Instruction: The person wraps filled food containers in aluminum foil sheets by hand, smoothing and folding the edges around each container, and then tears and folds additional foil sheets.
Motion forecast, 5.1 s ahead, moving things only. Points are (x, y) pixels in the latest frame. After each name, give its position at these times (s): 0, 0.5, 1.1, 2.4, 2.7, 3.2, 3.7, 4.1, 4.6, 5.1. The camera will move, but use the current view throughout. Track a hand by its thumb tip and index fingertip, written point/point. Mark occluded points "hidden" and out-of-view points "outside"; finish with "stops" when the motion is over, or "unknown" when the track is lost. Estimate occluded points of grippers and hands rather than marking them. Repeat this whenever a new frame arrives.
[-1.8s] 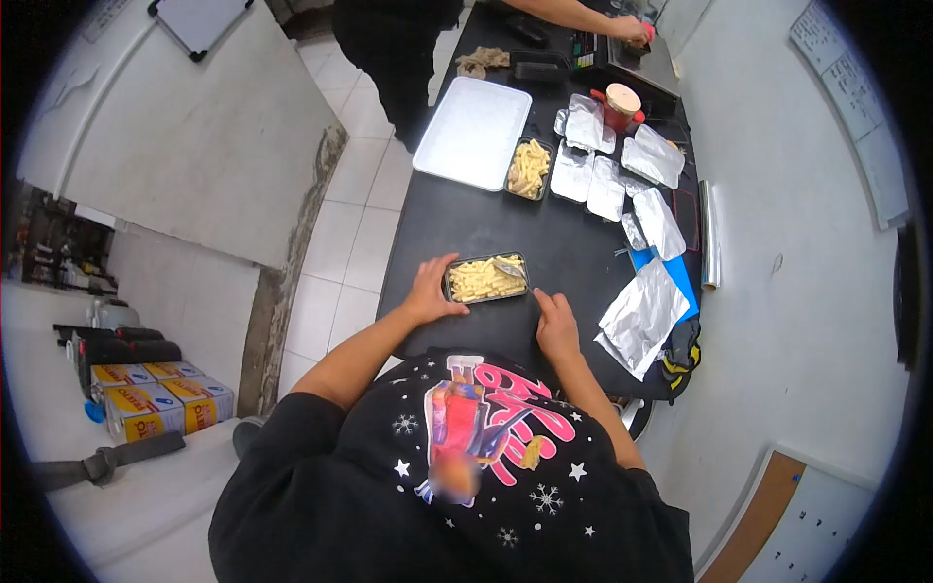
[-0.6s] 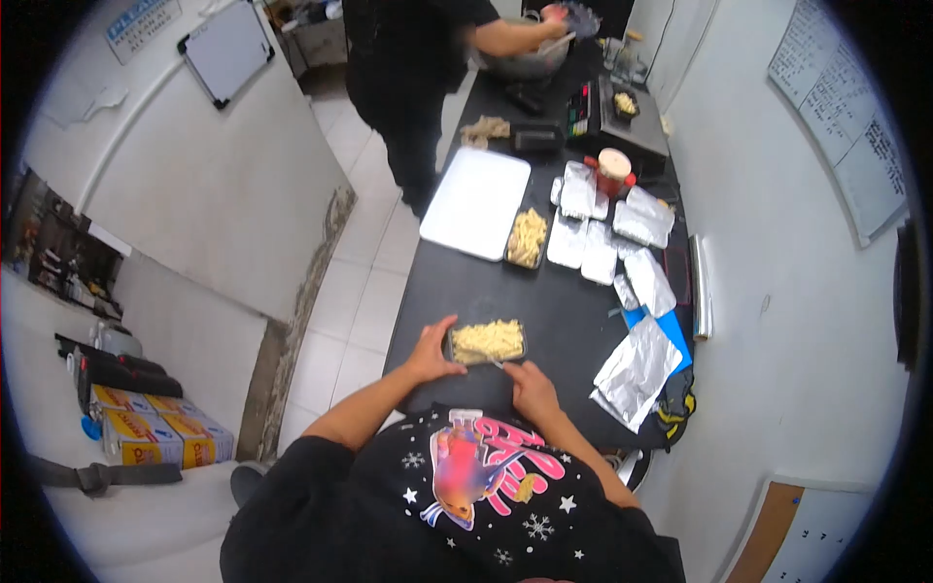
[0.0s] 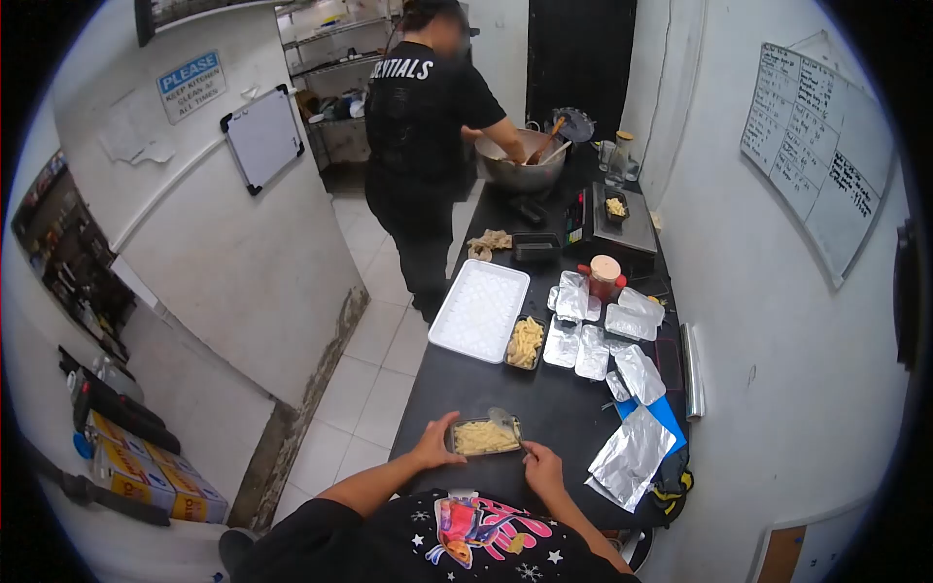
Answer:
metal spoon: (507, 427) (491, 351) (483, 335) stops
aluminum foil sheet: (631, 456) (631, 456) (631, 456) (635, 451) (634, 460) (546, 409) (498, 436) stops
left hand: (464, 462)/(456, 413) (464, 463)/(459, 417) (464, 458)/(467, 415) (458, 446)/(458, 399) (461, 434)/(460, 396) (499, 425)/(496, 384) (457, 436)/(440, 401) (500, 450)/(506, 423) stops
right hand: (532, 454)/(526, 443) (502, 374)/(502, 360) (515, 381)/(517, 367) (608, 484)/(622, 460) (657, 471)/(659, 464) (606, 417)/(603, 417) (543, 432)/(540, 439) (546, 435)/(544, 441) (504, 439)/(506, 420) (499, 450)/(507, 415)

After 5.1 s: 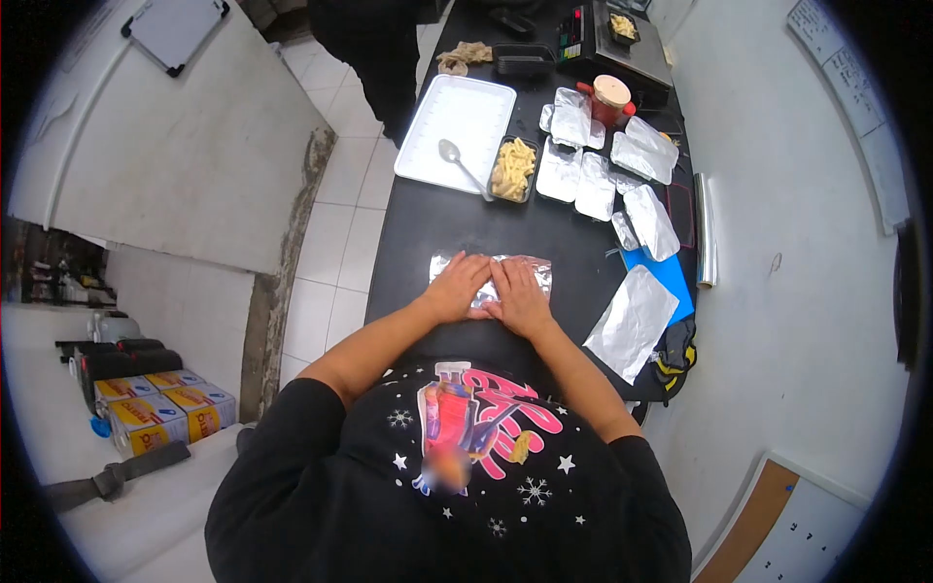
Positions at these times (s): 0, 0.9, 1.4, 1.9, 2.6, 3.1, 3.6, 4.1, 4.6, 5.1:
black container of pasta: hidden (488, 291) (486, 288) (493, 284) (531, 279) (557, 232) (561, 206) (586, 168) (592, 166) (598, 170)
aluminum foil sheet: (490, 284) (489, 286) (486, 282) (494, 280) (541, 279) (565, 233) (569, 206) (604, 168) (612, 167) (616, 171)
left hand: (488, 314)/(494, 265) (470, 304)/(480, 260) (464, 304)/(465, 253) (472, 302)/(471, 254) (503, 312)/(512, 228) (528, 280)/(525, 171) (542, 264)/(524, 154) (576, 237)/(557, 126) (585, 226)/(576, 130) (597, 227)/(561, 131)
right hand: (487, 305)/(495, 262) (504, 304)/(511, 262) (498, 301)/(516, 256) (500, 304)/(519, 260) (545, 324)/(583, 242) (565, 292)/(615, 208) (575, 278)/(618, 182) (628, 276)/(651, 137) (626, 241)/(657, 146) (748, 210)/(694, 130)

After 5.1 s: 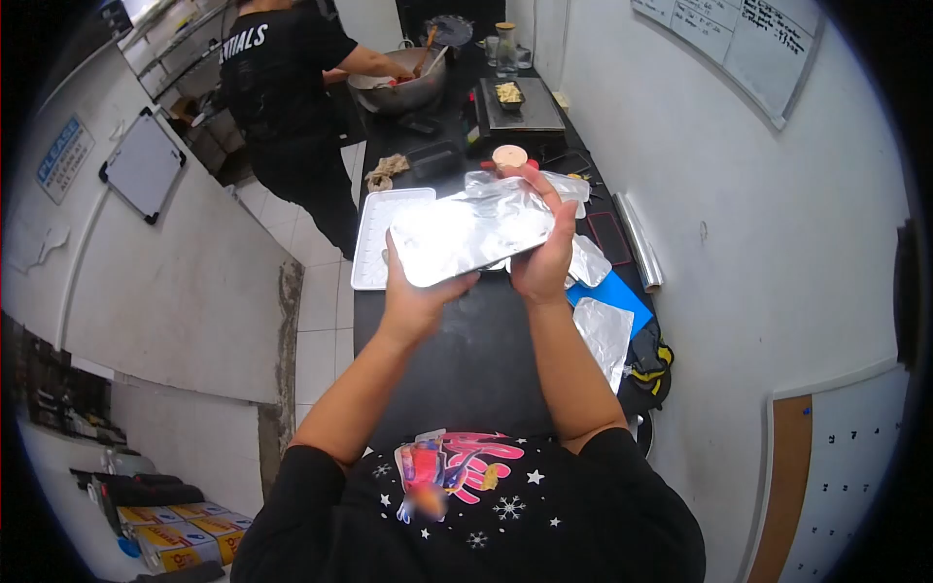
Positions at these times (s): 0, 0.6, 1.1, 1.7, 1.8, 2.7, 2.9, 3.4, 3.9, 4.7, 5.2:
black container of pasta: (471, 235) (507, 252) (506, 281) (508, 281) (515, 251) (528, 231) (529, 231) (528, 232) (528, 231) (544, 205) (548, 203)
aluminum foil sheet: (471, 230) (507, 249) (507, 280) (509, 280) (515, 250) (529, 231) (530, 231) (529, 231) (529, 230) (544, 205) (547, 203)
left hand: (471, 276)/(427, 218) (471, 296)/(418, 214) (499, 316)/(500, 244) (494, 306)/(508, 249) (494, 276)/(513, 227) (512, 239)/(524, 215) (512, 243)/(525, 216) (509, 253)/(526, 214) (507, 250)/(527, 207) (537, 227)/(535, 183) (570, 195)/(540, 156)
right hand: (587, 205)/(530, 168) (566, 226)/(542, 204) (527, 260)/(507, 249) (520, 316)/(504, 314) (515, 332)/(507, 330) (514, 341)/(509, 338) stops

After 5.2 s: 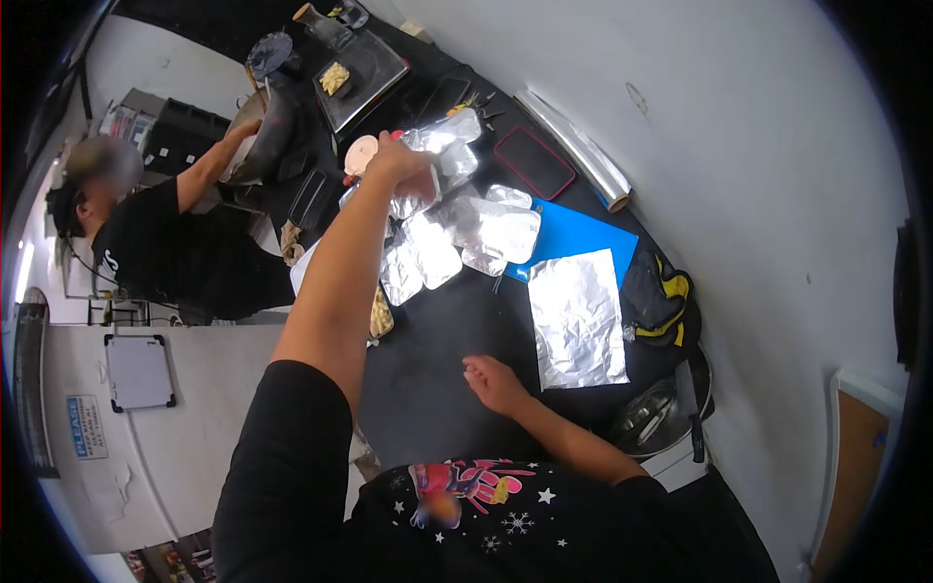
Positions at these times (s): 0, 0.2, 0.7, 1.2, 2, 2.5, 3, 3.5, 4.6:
metal spoon: (334, 333) (334, 333) (334, 333) (334, 333) (334, 333) (334, 333) (334, 333) (334, 333) (374, 413)
black container of pasta: (379, 313) (379, 313) (379, 313) (379, 313) (379, 313) (379, 313) (376, 333) (395, 414) (414, 402)
left hand: (436, 158)/(380, 137) (437, 151)/(382, 134) (439, 158)/(392, 135) (379, 150)/(328, 123) (370, 396)/(366, 387) (381, 387)/(382, 376) (398, 400)/(399, 385) (397, 425)/(401, 412) (404, 424)/(398, 406)
right hand: (467, 376)/(467, 361) (467, 377)/(468, 361) (468, 377)/(466, 363) (468, 377)/(465, 365) (494, 377)/(493, 369) (399, 318)/(408, 325) (408, 344)/(412, 353) (383, 397)/(394, 393) (410, 407)/(410, 398)

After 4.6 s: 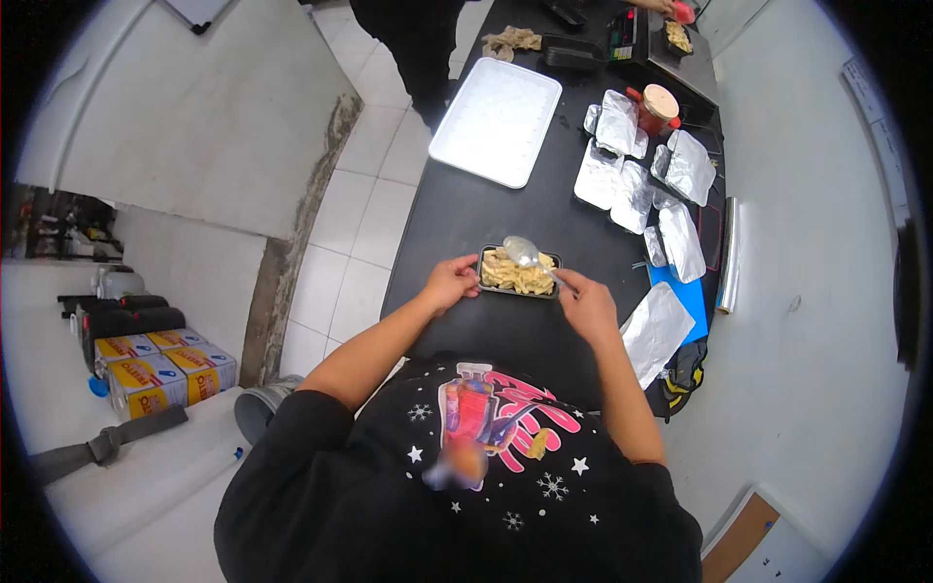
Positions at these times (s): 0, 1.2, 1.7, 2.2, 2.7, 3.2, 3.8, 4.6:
metal spoon: (534, 261) (519, 270) (532, 275) (551, 276) (556, 285) (541, 287) (511, 282) (527, 169)
right hand: (563, 286)/(558, 276) (551, 286)/(544, 284) (562, 287)/(555, 284) (579, 293)/(574, 287) (580, 307)/(576, 302) (571, 304)/(567, 298) (535, 293)/(534, 291) (542, 195)/(543, 190)

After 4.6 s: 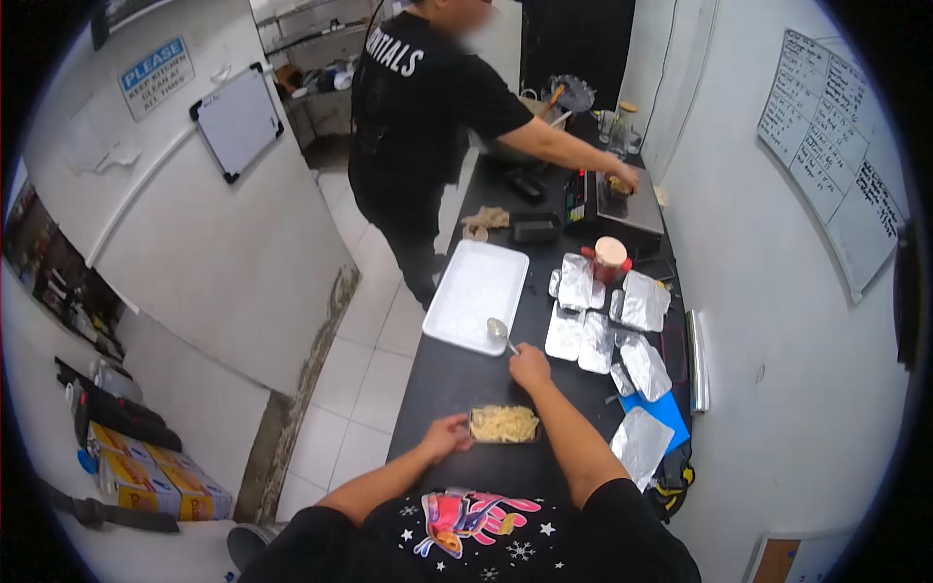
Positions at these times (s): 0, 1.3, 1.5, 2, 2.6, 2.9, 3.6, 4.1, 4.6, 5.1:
aluminum foil sheet: (640, 445) (640, 445) (639, 449) (609, 453) (573, 422) (527, 412) (510, 432) (515, 436) (524, 442) (521, 442)
left hand: (468, 431)/(470, 416) (470, 429)/(472, 414) (471, 431)/(470, 413) (511, 463)/(515, 429) (525, 418)/(531, 395) (483, 414)/(472, 385) (468, 433)/(464, 428) (479, 434)/(475, 432) stops
right hand: (516, 357)/(518, 352) (606, 498)/(613, 477) (606, 491)/(611, 480) (621, 484)/(620, 476) (629, 419)/(628, 411) (582, 412)/(580, 412) (561, 428)/(555, 433) (561, 431)/(559, 436) (577, 440)/(576, 444) (575, 438)/(576, 442)

